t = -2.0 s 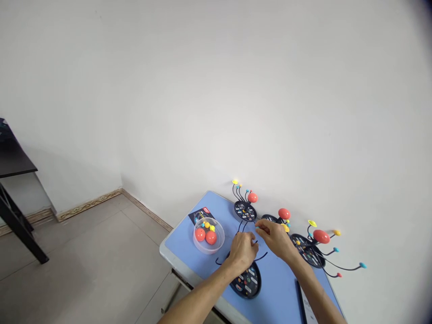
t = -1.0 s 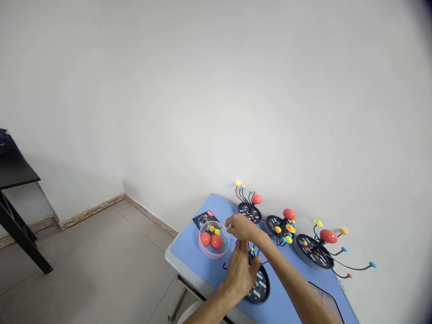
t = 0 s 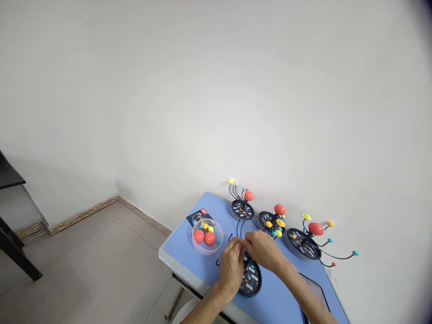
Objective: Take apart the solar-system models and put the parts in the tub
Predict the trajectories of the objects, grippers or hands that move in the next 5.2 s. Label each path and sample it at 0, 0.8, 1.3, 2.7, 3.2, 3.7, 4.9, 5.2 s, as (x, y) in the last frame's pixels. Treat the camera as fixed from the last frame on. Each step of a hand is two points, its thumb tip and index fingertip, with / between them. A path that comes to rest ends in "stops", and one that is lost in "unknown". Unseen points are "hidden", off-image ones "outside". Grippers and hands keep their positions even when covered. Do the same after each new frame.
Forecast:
black solar-system model base with wire arms: (249, 277) (249, 276) (249, 275) (247, 268) (247, 268) (247, 268) (244, 266) (244, 265)
small yellow planet ball: (244, 243) hidden hidden hidden hidden hidden (209, 248) (209, 248)
left hand: (240, 246)/(249, 246) (241, 245)/(249, 245) (240, 246)/(247, 246) (215, 298)/(227, 286) (215, 299)/(228, 292) (236, 274)/(243, 261) (246, 244)/(248, 241) (247, 241)/(248, 239)
right hand: (246, 238)/(249, 250) (249, 241)/(243, 247) (244, 228)/(244, 236) unknown

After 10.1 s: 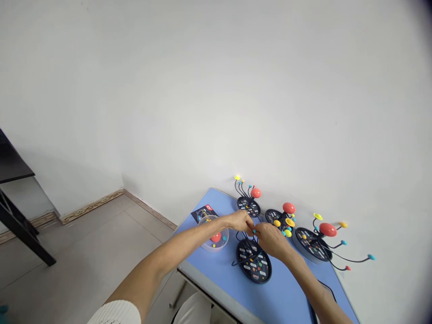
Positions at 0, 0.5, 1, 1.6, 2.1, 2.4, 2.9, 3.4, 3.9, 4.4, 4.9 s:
right hand: (259, 231)/(257, 236) (258, 229)/(258, 236) (259, 230)/(257, 235) (257, 228)/(258, 238) (255, 229)/(258, 240) (258, 229)/(258, 237) (261, 231)/(253, 233) (257, 230)/(255, 238) (258, 231)/(255, 236) (255, 228)/(255, 235) (253, 219)/(253, 225)

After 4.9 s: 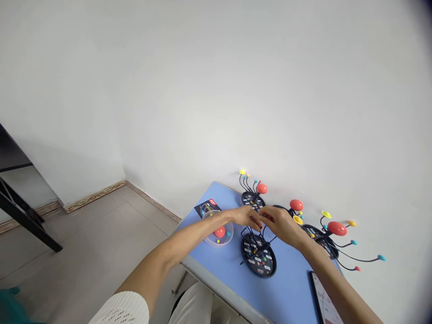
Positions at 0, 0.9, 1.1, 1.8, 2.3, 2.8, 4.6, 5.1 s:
curved black wire arm: hidden hidden hidden hidden hidden hidden (242, 270) (212, 248)
curved black wire arm: hidden hidden hidden hidden hidden hidden (250, 278) (243, 285)
left hand: (260, 232)/(261, 230) (214, 205)/(217, 206) (210, 206)/(212, 206) (224, 260)/(227, 252) (224, 263)/(228, 253) (251, 255)/(255, 247) (252, 269)/(246, 276) unknown
right hand: (260, 216)/(259, 222) (220, 235)/(215, 235) (222, 234)/(219, 236) (273, 277)/(264, 278) (263, 278)/(253, 275) (260, 270)/(255, 275) (251, 282)/(247, 281) unknown

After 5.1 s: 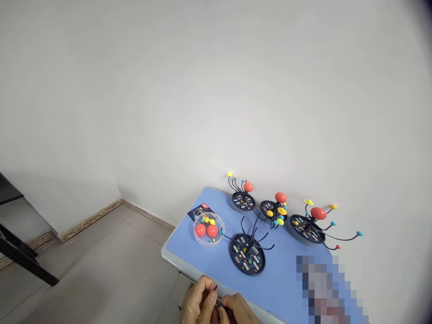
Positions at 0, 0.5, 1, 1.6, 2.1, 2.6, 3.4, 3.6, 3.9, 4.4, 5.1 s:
curved black wire arm: (201, 249) (173, 235) (191, 236) (207, 237) stops
curved black wire arm: (232, 279) (226, 288) (217, 261) (211, 239) stops

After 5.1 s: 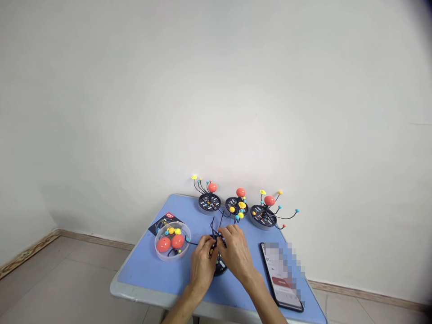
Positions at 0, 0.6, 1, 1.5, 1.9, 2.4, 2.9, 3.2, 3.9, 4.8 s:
curved black wire arm: (215, 238) (210, 246) (200, 253) (187, 253) (162, 231) (166, 241) (170, 252) stops
curved black wire arm: (219, 236) (215, 249) (204, 260) (195, 267) (189, 256) (181, 254) (174, 252) stops
left hand: (214, 246)/(219, 242) (210, 247)/(210, 246) (202, 248)/(201, 257) (188, 248)/(186, 263) (162, 234)/(163, 240) (162, 237)/(166, 232) (206, 251)/(211, 244) (215, 249)/(220, 245) (213, 248)/(218, 243) (213, 248)/(213, 238)
right hand: (223, 236)/(218, 238) (219, 252)/(211, 251) (206, 261)/(203, 261) (200, 268)/(196, 273) (191, 255)/(188, 254) (180, 246)/(175, 246) (221, 242)/(216, 244) (221, 243)/(216, 246) stops

